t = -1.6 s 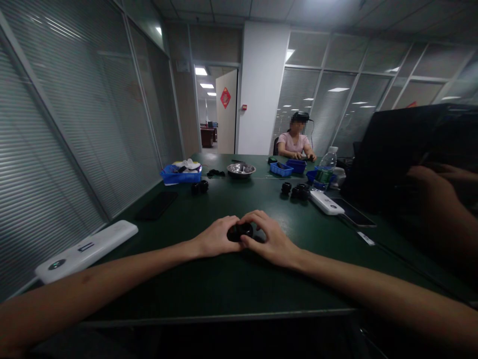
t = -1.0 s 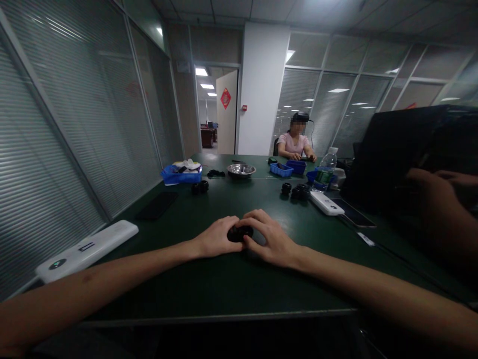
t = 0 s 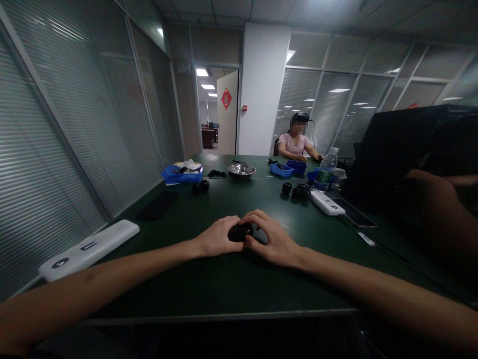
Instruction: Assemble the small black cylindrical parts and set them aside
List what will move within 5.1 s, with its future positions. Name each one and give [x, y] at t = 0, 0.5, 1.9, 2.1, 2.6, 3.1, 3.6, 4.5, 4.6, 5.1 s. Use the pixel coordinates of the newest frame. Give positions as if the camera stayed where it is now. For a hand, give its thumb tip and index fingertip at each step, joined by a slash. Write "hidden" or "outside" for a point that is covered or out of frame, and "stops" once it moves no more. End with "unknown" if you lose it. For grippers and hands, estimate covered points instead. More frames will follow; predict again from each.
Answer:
right hand: [247, 238]/[242, 226] [246, 238]/[242, 223] [249, 237]/[244, 217] stops

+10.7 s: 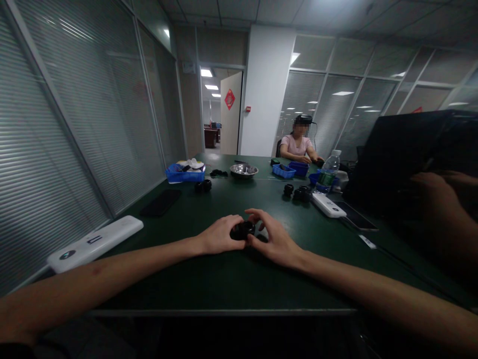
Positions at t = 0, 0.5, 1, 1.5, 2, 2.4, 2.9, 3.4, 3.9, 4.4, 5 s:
black cylindrical housing: [239, 231] [241, 232] [244, 234] [243, 234] [243, 234] [243, 234] [243, 234] [240, 234] [212, 198] [204, 190] [204, 190]
small black threaded ring: [250, 227] [254, 211] [255, 219] [255, 219] [255, 219] [256, 220] [255, 221] [244, 230] [214, 195] hidden hidden
left hand: [248, 244]/[244, 234] [250, 244]/[245, 232] [255, 249]/[248, 222] [253, 244]/[247, 220] [253, 244]/[247, 221] [252, 244]/[247, 221] [253, 244]/[248, 221] [250, 245]/[249, 224] [220, 203]/[212, 195] [223, 206]/[223, 202] [246, 245]/[250, 243]
right hand: [251, 236]/[247, 213] [255, 222]/[254, 204] [254, 226]/[256, 210] [254, 226]/[256, 211] [254, 226]/[256, 211] [256, 226]/[252, 208] [256, 225]/[249, 214] [251, 238]/[236, 220] [252, 233]/[245, 206] [261, 219]/[252, 201] [306, 198]/[308, 198]

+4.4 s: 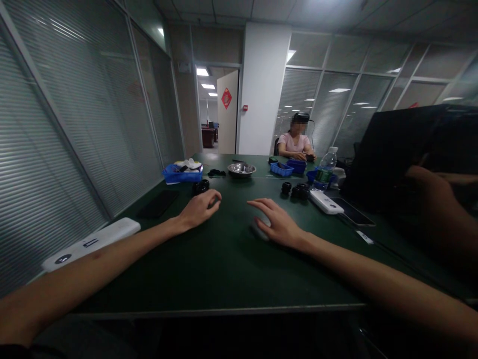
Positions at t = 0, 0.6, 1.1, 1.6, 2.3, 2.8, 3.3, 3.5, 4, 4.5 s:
black cylindrical assembly: [304, 191] [306, 192] [251, 225] [239, 230] stops
left hand: [221, 205]/[220, 202] [244, 243]/[247, 241] [247, 240]/[243, 226] [247, 243]/[241, 232] [246, 243]/[245, 228] [246, 243]/[244, 230] [246, 243]/[244, 229] [246, 242]/[244, 229] [247, 242]/[240, 233] [247, 242]/[240, 233]
right hand: [258, 217]/[250, 199] [303, 195]/[306, 195] [254, 227]/[252, 221] [248, 235]/[245, 221] [248, 237]/[242, 216] [250, 235]/[242, 216] [248, 236]/[243, 219] [250, 236]/[243, 219] [248, 234]/[245, 226] [249, 232]/[245, 225]

